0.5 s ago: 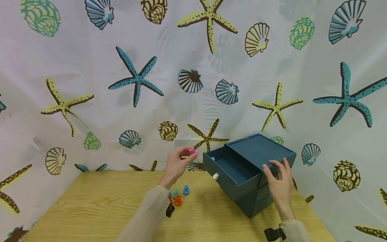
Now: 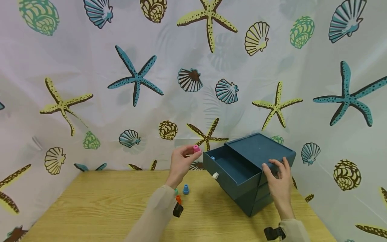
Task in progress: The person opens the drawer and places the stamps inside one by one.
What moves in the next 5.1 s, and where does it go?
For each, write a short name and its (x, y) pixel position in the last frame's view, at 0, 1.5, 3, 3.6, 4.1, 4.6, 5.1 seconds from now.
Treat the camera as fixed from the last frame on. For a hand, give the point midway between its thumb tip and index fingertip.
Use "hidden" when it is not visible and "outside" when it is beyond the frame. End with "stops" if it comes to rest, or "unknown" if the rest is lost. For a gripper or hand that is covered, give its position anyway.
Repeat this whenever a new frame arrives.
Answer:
pink stamp: (197, 149) (224, 151) (226, 155) (222, 160) (219, 165) stops
left hand: (190, 147) (212, 147) (214, 151) (213, 150) (207, 147) (196, 147) (185, 148)

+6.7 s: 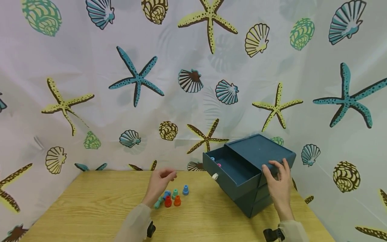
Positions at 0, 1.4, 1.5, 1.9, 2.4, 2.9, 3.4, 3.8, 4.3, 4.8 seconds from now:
mint green stamp: (158, 203) (158, 203) (158, 203) (158, 202) (157, 202) (156, 202) (158, 194) (160, 184) (165, 175) (167, 168)
left hand: (169, 167) (155, 186) (155, 186) (154, 190) (154, 190) (154, 191) (155, 183) (157, 173) (161, 166) (163, 161)

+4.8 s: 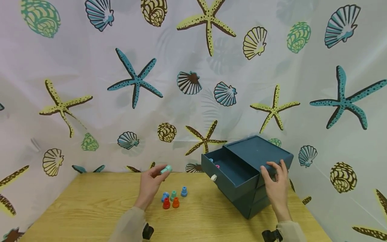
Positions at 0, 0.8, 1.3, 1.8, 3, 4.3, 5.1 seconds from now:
mint green stamp: (166, 169) (174, 163) (184, 154) (195, 153) (221, 154) (230, 163) (226, 171)
left hand: (162, 163) (168, 158) (178, 150) (188, 151) (209, 150) (217, 157) (217, 157)

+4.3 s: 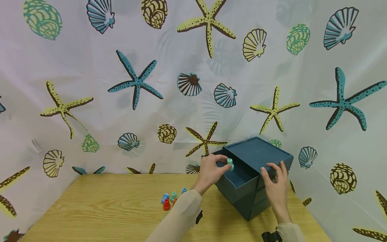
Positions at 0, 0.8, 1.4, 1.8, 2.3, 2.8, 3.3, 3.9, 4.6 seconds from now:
mint green stamp: (230, 164) (226, 172) stops
left hand: (217, 158) (217, 158) (212, 156) (207, 159) (203, 165) (203, 168) (203, 171) (205, 173) (209, 171)

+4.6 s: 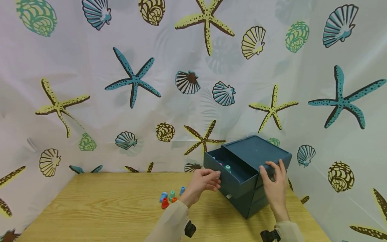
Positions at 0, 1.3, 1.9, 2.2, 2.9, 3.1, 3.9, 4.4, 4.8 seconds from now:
dark blue drawer with white knob: (230, 171) (235, 168) (237, 168) stops
dark blue drawer with white tab handle: (237, 192) (237, 192) (237, 192) (237, 192) (237, 192) (237, 192) (236, 183) stops
left hand: (208, 170) (217, 164) (219, 163) (220, 164) (220, 166) (218, 168) (220, 175) (217, 177) (215, 178)

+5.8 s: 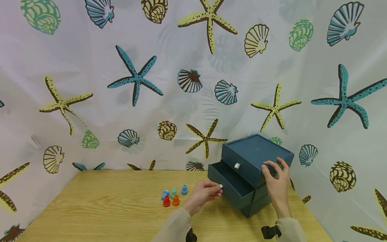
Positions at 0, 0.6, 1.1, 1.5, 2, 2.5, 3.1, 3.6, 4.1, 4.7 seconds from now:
left hand: (208, 179) (205, 182) (202, 183) (201, 184) (198, 184) (181, 183) (167, 180) (163, 182) (162, 186) (164, 189)

